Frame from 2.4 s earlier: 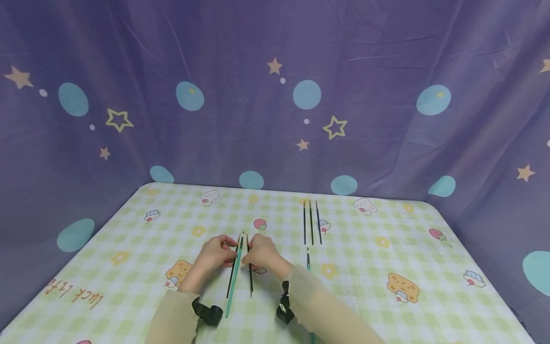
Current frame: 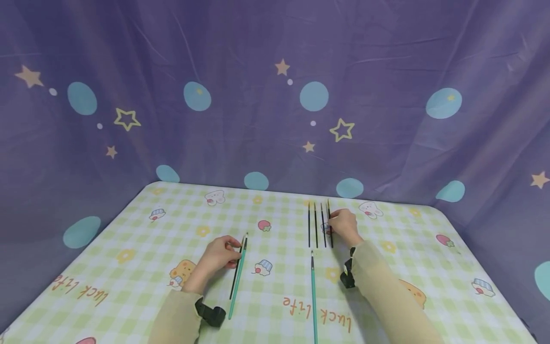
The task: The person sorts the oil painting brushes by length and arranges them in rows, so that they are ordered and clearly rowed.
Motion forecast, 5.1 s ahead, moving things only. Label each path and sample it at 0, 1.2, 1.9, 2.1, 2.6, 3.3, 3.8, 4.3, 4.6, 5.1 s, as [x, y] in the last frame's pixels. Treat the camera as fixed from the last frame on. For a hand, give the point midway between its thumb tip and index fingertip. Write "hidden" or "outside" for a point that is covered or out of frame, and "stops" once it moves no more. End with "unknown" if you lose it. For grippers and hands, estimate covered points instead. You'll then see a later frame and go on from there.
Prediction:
long green paintbrush: [239, 276] [239, 276] [239, 276] [239, 276] [239, 274] [245, 274] [251, 271] [256, 270] [264, 270] [286, 276]
right hand: [325, 220] [322, 218] [265, 237] [249, 249] [237, 259] [236, 256] [243, 257] [247, 254] [254, 251] [274, 258]

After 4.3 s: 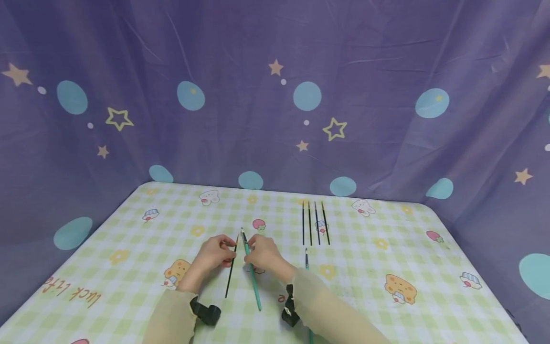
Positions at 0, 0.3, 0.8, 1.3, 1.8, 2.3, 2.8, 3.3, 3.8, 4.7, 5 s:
long green paintbrush: [251, 269] [259, 269] [280, 274] [304, 281] [317, 293] [321, 296] [320, 296] stops
right hand: [242, 252] [249, 250] [269, 256] [293, 262] [308, 270] [312, 276] stops

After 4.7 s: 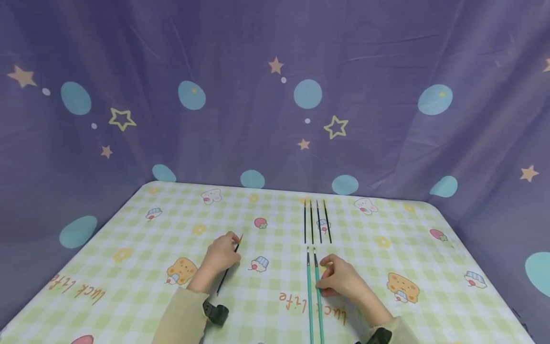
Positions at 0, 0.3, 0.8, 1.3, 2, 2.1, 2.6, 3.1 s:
thin black paintbrush: [229, 265] [232, 261] [250, 252] [269, 240] [288, 227] [290, 225] [297, 221] [298, 221]
left hand: [231, 248] [232, 244] [247, 235] [265, 226] [282, 216] [284, 215] [290, 212] [292, 213]

